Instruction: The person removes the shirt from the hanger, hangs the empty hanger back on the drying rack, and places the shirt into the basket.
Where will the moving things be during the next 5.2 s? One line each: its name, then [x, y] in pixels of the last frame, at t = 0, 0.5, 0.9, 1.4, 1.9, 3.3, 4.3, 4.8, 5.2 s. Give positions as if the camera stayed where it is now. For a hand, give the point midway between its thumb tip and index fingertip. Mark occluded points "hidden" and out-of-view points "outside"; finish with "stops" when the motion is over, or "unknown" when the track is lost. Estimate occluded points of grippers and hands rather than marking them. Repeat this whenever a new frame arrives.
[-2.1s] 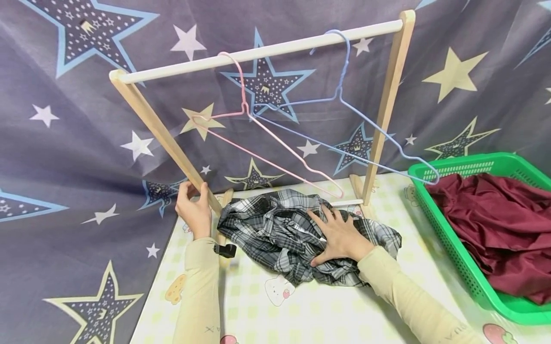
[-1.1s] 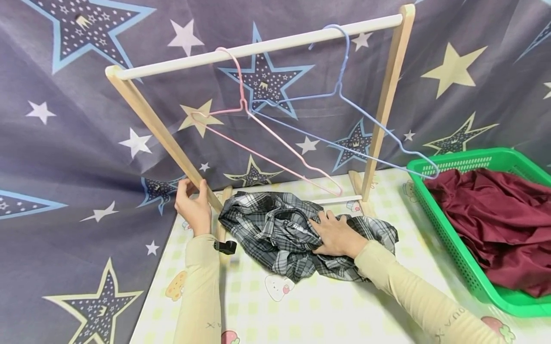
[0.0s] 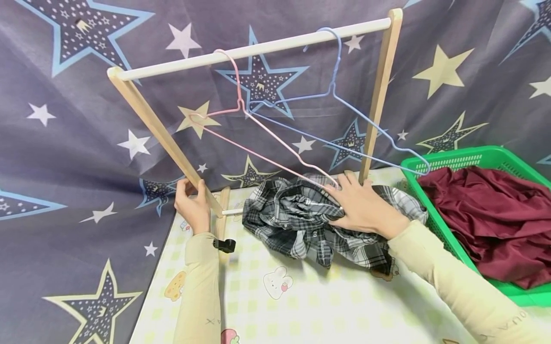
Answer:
black and gray plaid shirt: [323, 223] [353, 203] [376, 202] [406, 201] [433, 195] hidden [441, 204] [444, 207] [449, 204]
right hand: [318, 205] [340, 186] [364, 180] [403, 180] [464, 168] unknown

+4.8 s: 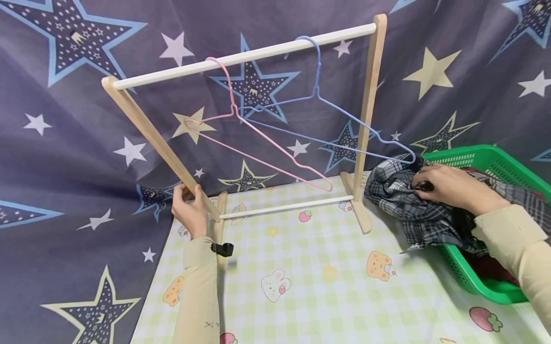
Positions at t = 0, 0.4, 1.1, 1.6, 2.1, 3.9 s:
black and gray plaid shirt: [437, 208] [442, 206] [465, 204] hidden hidden [459, 211]
right hand: [404, 190] [417, 183] [463, 181] unknown

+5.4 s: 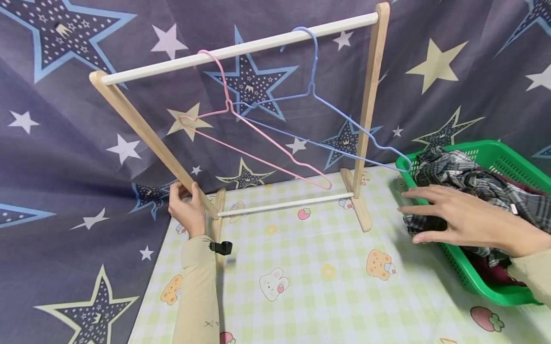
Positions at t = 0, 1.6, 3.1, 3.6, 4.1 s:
black and gray plaid shirt: [472, 191] [473, 207] [477, 208] [476, 211] [470, 209]
right hand: [399, 225] [458, 170] [445, 158] [435, 185] [435, 181]

